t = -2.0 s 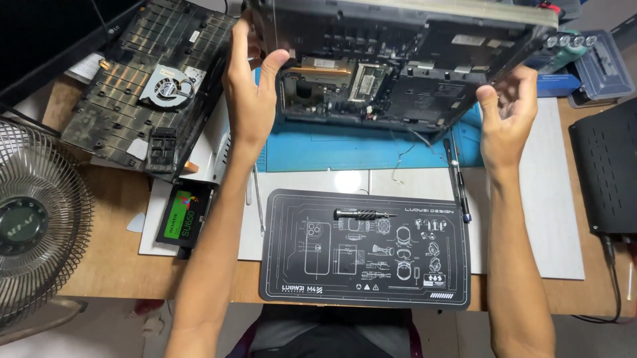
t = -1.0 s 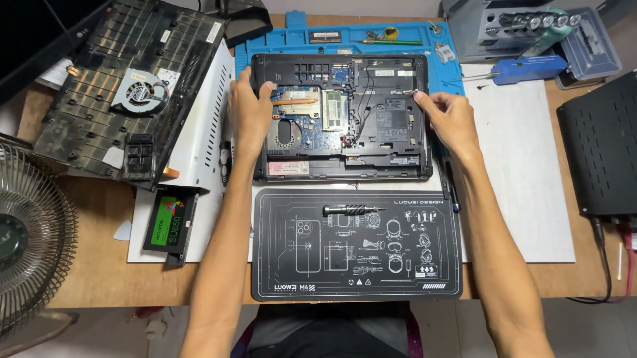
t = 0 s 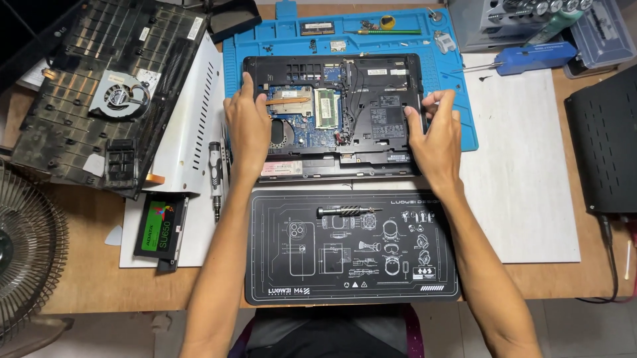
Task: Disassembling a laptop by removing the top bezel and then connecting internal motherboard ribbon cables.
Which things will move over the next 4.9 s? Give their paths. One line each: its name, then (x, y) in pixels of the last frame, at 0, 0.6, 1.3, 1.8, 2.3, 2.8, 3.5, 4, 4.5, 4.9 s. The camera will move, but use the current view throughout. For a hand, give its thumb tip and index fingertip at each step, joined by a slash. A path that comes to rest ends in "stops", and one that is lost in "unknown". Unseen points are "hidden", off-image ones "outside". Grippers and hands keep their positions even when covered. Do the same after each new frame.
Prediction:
thin black antenna wires: (356, 111) (356, 111) (348, 126) stops
left hand: (261, 96)/(246, 74) (312, 120)/(316, 106) (336, 138)/(337, 131) (337, 137)/(337, 134) (332, 139)/(336, 136) (337, 142)/(344, 137) (332, 144)/(342, 141) stops
right hand: (407, 111)/(426, 104) (355, 132)/(351, 126) (361, 136)/(364, 134) (359, 147)/(359, 147) (360, 140)/(361, 141) stops

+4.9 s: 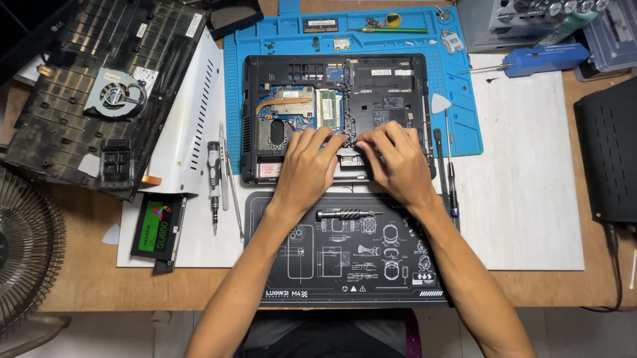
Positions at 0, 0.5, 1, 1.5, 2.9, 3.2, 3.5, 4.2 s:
thin black antenna wires: (351, 129) (351, 130) (350, 127) (349, 127) (350, 129) (350, 128) (352, 130) (362, 121)
left hand: (333, 150)/(345, 142) (331, 147)/(344, 144) (334, 150)/(345, 142) (325, 148)/(342, 142) (325, 149)/(341, 145) (327, 152)/(342, 149) (331, 154)/(350, 154) (326, 153)/(341, 146)
right hand: (362, 143)/(362, 142) (363, 143)/(363, 143) (360, 139)/(360, 139) (360, 137)/(358, 136) (362, 132)/(362, 133) (362, 133)/(361, 133) (363, 131)/(362, 133) (375, 126)/(372, 116)

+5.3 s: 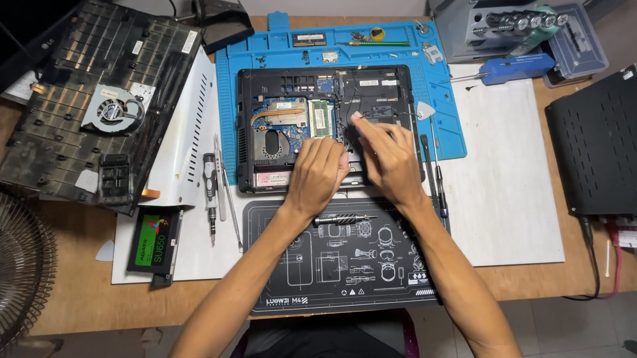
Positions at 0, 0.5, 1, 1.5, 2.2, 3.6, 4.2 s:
left hand: (343, 152)/(340, 157) (346, 170)/(339, 173) (340, 147)/(336, 164) (340, 150)/(336, 154) (330, 153)/(338, 150) (337, 154)/(335, 154) (339, 154)/(338, 155)
right hand: (364, 141)/(352, 121) (380, 138)/(369, 109) (356, 145)/(348, 130) (358, 141)/(361, 146) (360, 138)/(358, 138) (344, 141)/(350, 140) (350, 142)/(351, 146)

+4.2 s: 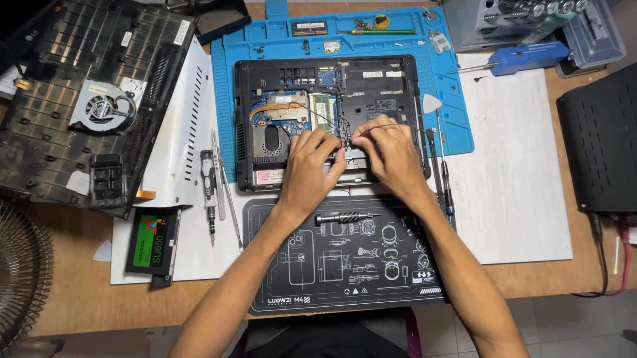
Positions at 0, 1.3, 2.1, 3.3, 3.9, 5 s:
thin black antenna wires: (358, 132) (366, 134) (371, 128) (372, 128) (366, 116) (371, 125)
right hand: (354, 137)/(355, 142) (348, 137)/(348, 135) (349, 137)/(354, 138) (353, 133)/(357, 138) (347, 128)/(347, 119) (345, 132)/(345, 125)

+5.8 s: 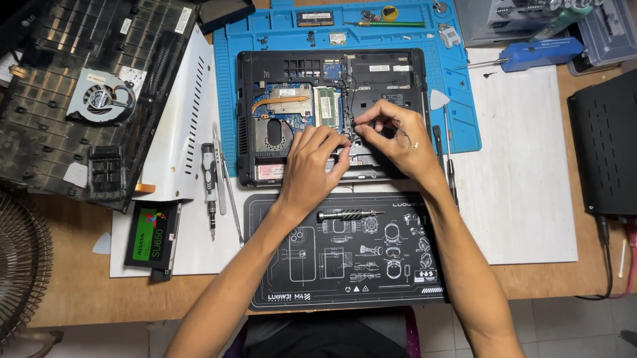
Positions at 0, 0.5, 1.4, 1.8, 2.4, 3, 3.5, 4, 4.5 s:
thin black antenna wires: (374, 120) (378, 123) (381, 115) (385, 110) (379, 121) (379, 106) (379, 86) (371, 77) (367, 82)
left hand: (345, 149)/(346, 149) (345, 149)/(347, 148) (346, 150)/(347, 147) (346, 152)/(353, 147) (344, 150)/(354, 145) (344, 152)/(355, 146) (345, 85)/(338, 74) (360, 84)/(369, 74) (355, 85)/(359, 77)
right hand: (357, 129)/(357, 122) (355, 130)/(356, 125) (352, 116)/(355, 113) (362, 132)/(363, 122) (355, 131)/(354, 127) (358, 122)/(366, 115) (354, 120)/(352, 100) (352, 112)/(350, 104) (353, 115)/(356, 107)

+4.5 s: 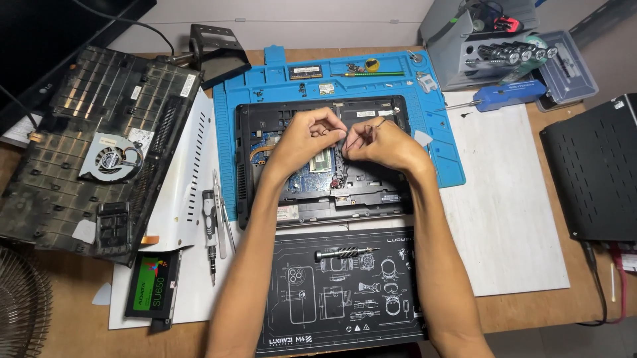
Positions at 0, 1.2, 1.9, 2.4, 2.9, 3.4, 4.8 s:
thin black antenna wires: (354, 131) (355, 137) (355, 142) (356, 143) (352, 145) stops
left hand: (344, 136)/(347, 128) (338, 143)/(337, 138) (341, 149)/(339, 141) (342, 153)/(341, 145) (339, 157)/(339, 155) stops

